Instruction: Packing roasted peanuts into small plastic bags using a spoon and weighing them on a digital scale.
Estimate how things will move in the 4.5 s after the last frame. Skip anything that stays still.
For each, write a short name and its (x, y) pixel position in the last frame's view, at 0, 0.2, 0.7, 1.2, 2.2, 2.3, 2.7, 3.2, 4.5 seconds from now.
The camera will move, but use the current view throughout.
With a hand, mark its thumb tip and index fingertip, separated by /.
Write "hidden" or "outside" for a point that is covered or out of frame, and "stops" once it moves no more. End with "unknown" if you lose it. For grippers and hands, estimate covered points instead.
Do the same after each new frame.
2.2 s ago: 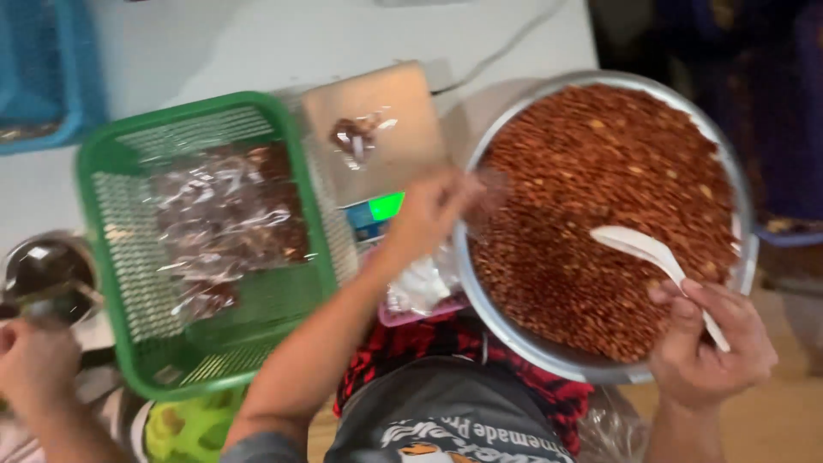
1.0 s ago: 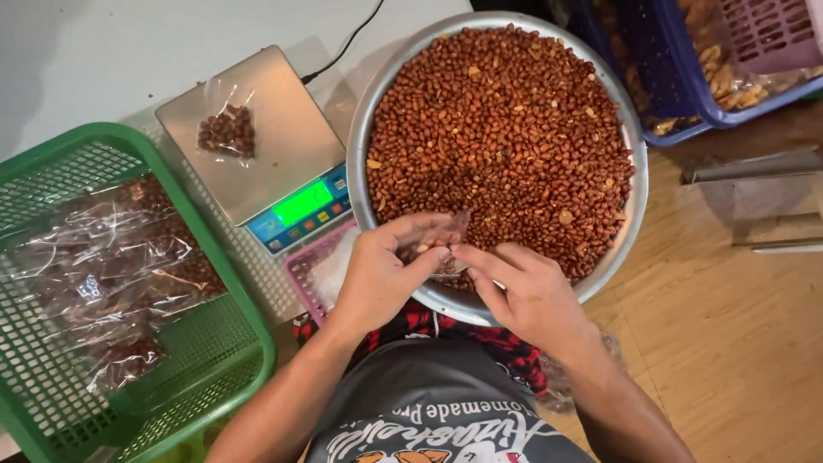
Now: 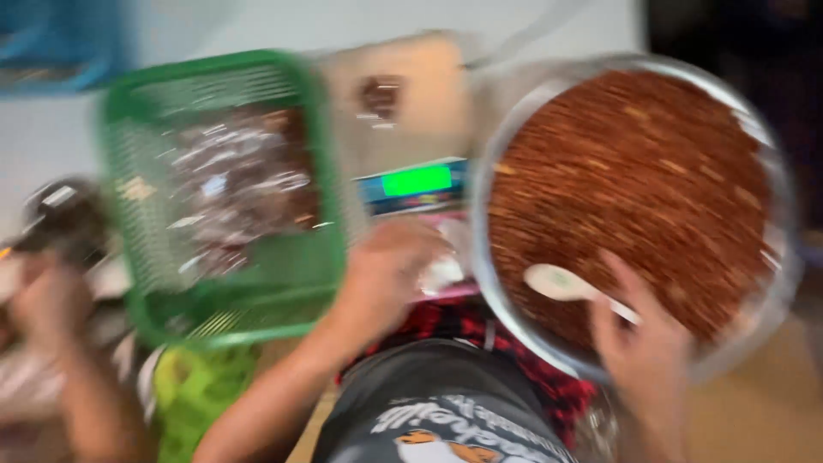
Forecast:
white plastic spoon: (576, 288) (570, 278) (571, 268) (598, 282) (612, 288) (624, 293) (677, 321) (687, 312) (596, 324)
small clear bag of peanuts: (431, 244) (188, 238) (211, 281) (226, 267) (235, 287) stops
small clear bag of peanuts: (379, 96) (379, 96) (379, 96) (379, 96) (379, 96) (379, 96) (379, 96) (379, 96) (541, 275)
small clear bag of peanuts: hidden hidden hidden hidden (479, 240) (528, 251) (560, 277) (591, 295) (414, 109)
left hand: (434, 273)/(445, 255) (193, 237)/(172, 216) (196, 306)/(213, 281) (211, 275)/(212, 260) (484, 257)/(486, 260) (517, 260)/(522, 263) (558, 259)/(557, 252) (599, 322)/(614, 287) (576, 309)/(584, 235)
right hand: (604, 303)/(615, 255) (596, 284)/(604, 250) (599, 273)/(603, 250) (626, 289)/(632, 267) (638, 296)/(627, 287) (655, 302)/(645, 293) (718, 329)/(703, 319) (696, 350)/(688, 346) (599, 332)/(585, 308)

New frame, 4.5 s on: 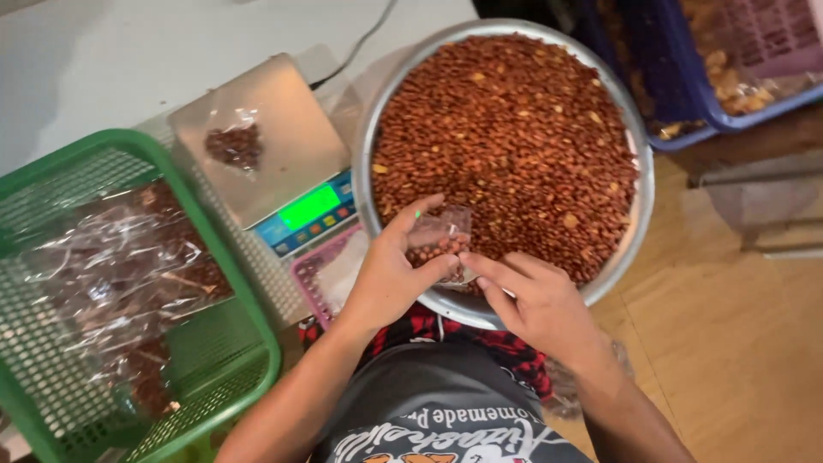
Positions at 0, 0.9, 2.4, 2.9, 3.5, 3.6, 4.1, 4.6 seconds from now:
white plastic spoon: (478, 274) (499, 275) (469, 236) (477, 235) (512, 212) (515, 204) (482, 211) (493, 206)
small clear bag of peanuts: (440, 244) (461, 273) (248, 153) stops
small clear bag of peanuts: (234, 143) (234, 143) (295, 221) (375, 237) (435, 243) (394, 246) (162, 357) (146, 340)
left hand: (460, 267)/(446, 197) (464, 258)/(476, 254) (323, 245)/(204, 163) (394, 261)/(353, 177) (444, 260)/(446, 213) (400, 252)/(405, 242) (151, 366)/(152, 361) (150, 325)/(100, 326)
right hand: (484, 280)/(464, 263) (498, 276)/(477, 255) (486, 238)/(485, 230) (495, 231)/(489, 234) (543, 244)/(537, 232) (551, 233)/(546, 223) (511, 224)/(512, 216) (523, 224)/(519, 214)

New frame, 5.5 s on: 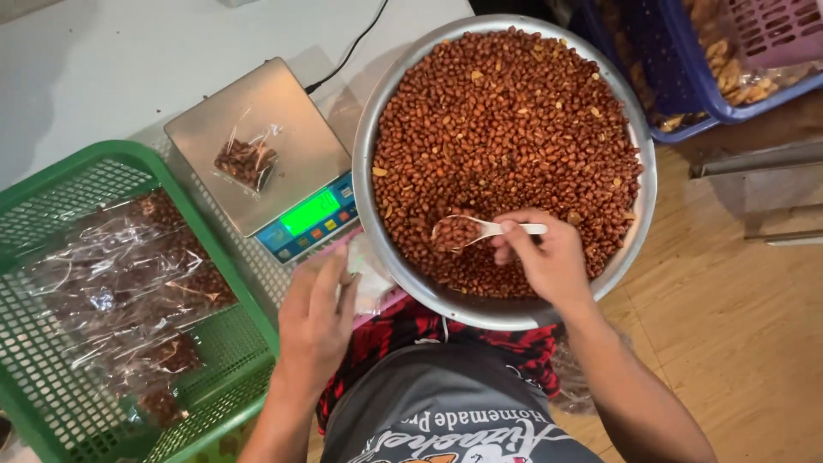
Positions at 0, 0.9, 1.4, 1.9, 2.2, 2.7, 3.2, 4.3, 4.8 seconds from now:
white plastic spoon: (484, 230) (525, 234) (518, 225) (460, 249) (475, 274) (488, 275) (478, 271) (458, 237) (496, 238)
small clear bag of peanuts: (247, 159) (247, 159) (247, 159) (295, 178) (430, 251) (453, 261) (445, 277) (166, 341) (190, 343)
small clear bag of peanuts: (345, 261) (482, 233) (224, 137) (239, 162) stops
left hand: (356, 268)/(346, 245) (494, 257)/(495, 216) (250, 127)/(244, 136) (332, 202)/(265, 174) (449, 267)/(442, 214) (470, 273)/(467, 232) (449, 244)/(456, 249) (195, 340)/(161, 333) (367, 268)/(352, 273)
right hand: (505, 223)/(496, 222) (550, 259)/(528, 251) (542, 244)/(540, 228) (482, 263)/(475, 241) (482, 276)/(455, 262) (495, 274)/(472, 263) (475, 274)/(456, 251) (481, 234)/(469, 210) (517, 238)/(514, 230)

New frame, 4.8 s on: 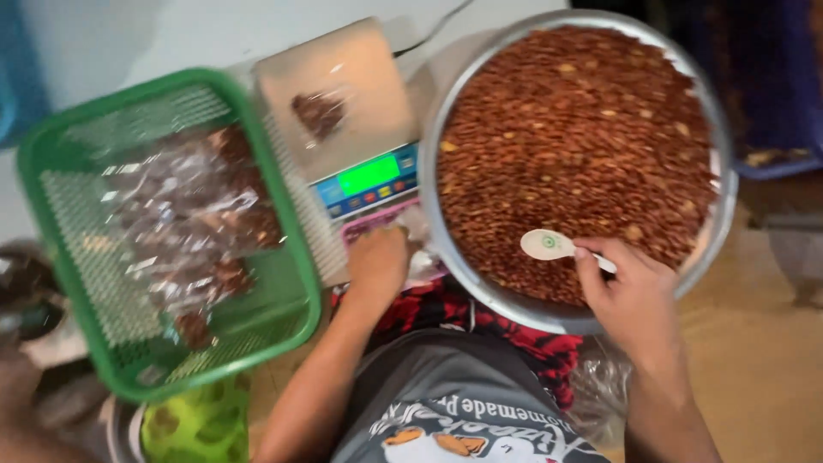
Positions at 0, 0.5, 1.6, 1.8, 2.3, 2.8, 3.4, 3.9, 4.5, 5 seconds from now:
white plastic spoon: (563, 248) (538, 237) (606, 253) (638, 230) (579, 239) (538, 269) (569, 277) (561, 276) (549, 263) (543, 228)
small clear bag of peanuts: (319, 112) (319, 112) (319, 112) (319, 112) (319, 112) (494, 217) (524, 256) (521, 267) (345, 144) (319, 105)
small clear bag of peanuts: hidden (362, 252) (548, 240) (516, 226) (307, 68) (327, 99) (327, 99) (327, 99) (327, 99) (282, 58)
left hand: (414, 248)/(396, 250) (401, 241)/(379, 241) (558, 276)/(571, 228) (518, 232)/(534, 223) (331, 77)/(314, 58) (523, 258)/(517, 181) (536, 251)/(542, 240) (528, 256)/(534, 252) (349, 131)/(344, 103) (303, 83)/(282, 49)
right hand: (586, 253)/(584, 244) (540, 241)/(530, 237) (620, 275)/(603, 265) (668, 287)/(677, 267) (603, 258)/(603, 238) (550, 278)/(536, 251) (571, 279)/(551, 250) (562, 278)/(544, 256) (571, 272)/(575, 235) (561, 236)/(562, 227)

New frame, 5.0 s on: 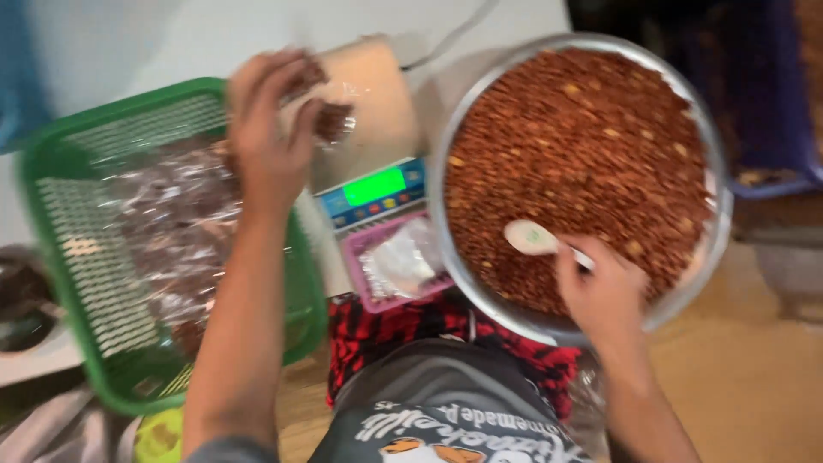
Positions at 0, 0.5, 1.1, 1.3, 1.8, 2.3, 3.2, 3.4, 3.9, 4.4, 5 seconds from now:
white plastic spoon: (548, 243) (549, 252) (594, 222) (571, 226) (541, 220) (544, 233) (540, 251) (571, 257) (623, 273) (593, 264) (613, 249)
small clear bag of peanuts: (301, 73) (445, 233) (483, 243) (243, 240) (244, 272) (247, 277) (247, 277) (247, 277) (247, 277) (247, 277) hidden
small clear bag of peanuts: hidden hidden hidden hidden hidden hidden (370, 263) (436, 252) (498, 257) (534, 262) (320, 85)
left hand: (319, 98)/(302, 65) (460, 255)/(419, 160) (479, 249)/(494, 243) (281, 240)/(282, 225) (255, 288)/(225, 269) (423, 257)/(396, 248) (420, 266)/(395, 273) (448, 261)/(445, 242) (501, 250)/(505, 245) (548, 292)/(555, 248) (358, 83)/(353, 89)
right hand: (565, 251)/(566, 242) (572, 257)/(565, 246) (624, 258)/(624, 251) (601, 249)/(602, 241) (567, 236)/(569, 224) (569, 250)/(566, 232) (565, 253)/(554, 248) (599, 259)/(588, 254) (660, 276)/(646, 267) (609, 289)/(596, 277) (636, 277)/(639, 263)

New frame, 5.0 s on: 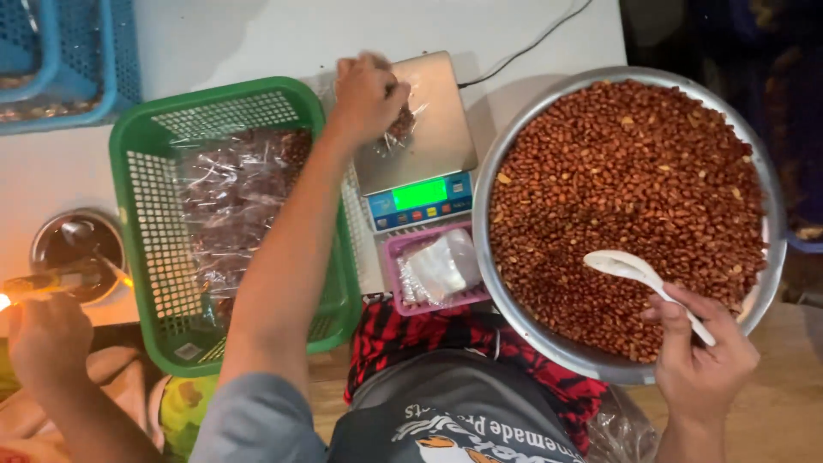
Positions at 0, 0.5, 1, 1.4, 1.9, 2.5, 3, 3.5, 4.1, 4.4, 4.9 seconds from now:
white plastic spoon: (646, 275) (576, 260) (564, 257) (577, 259) (562, 267) (622, 283) (681, 302) (638, 281) (647, 273) (591, 266) (555, 249)
small clear bag of peanuts: (396, 126) (253, 157) (287, 252) (303, 251) (303, 251) hidden hidden hidden hidden hidden hidden
small clear bag of peanuts: (366, 87) (385, 121) (385, 121) (385, 121) (385, 121) (385, 121) (385, 121) (385, 121) (385, 121) (360, 89) (183, 250)
small clear bag of peanuts: hidden hidden hidden hidden (402, 247) (521, 261) (557, 277) (567, 286) (379, 96) (376, 126) (376, 126)
left hand: (405, 87)/(398, 93) (244, 149)/(241, 140) (303, 265)/(273, 246) (431, 260)/(422, 244) (421, 257)/(404, 268) (504, 261)/(510, 203) (557, 268)/(558, 263) (575, 303)/(575, 272) (420, 92)/(405, 111) (377, 87)/(377, 80) (180, 272)/(192, 256)
right hand: (667, 306)/(672, 292) (603, 277)/(603, 259) (589, 268)/(589, 254) (603, 271)/(601, 256) (563, 268)/(556, 266) (653, 289)/(640, 282) (721, 308)/(705, 300) (670, 308)/(646, 302) (669, 306)/(675, 294) (612, 285)/(616, 266) (583, 260)/(583, 251)

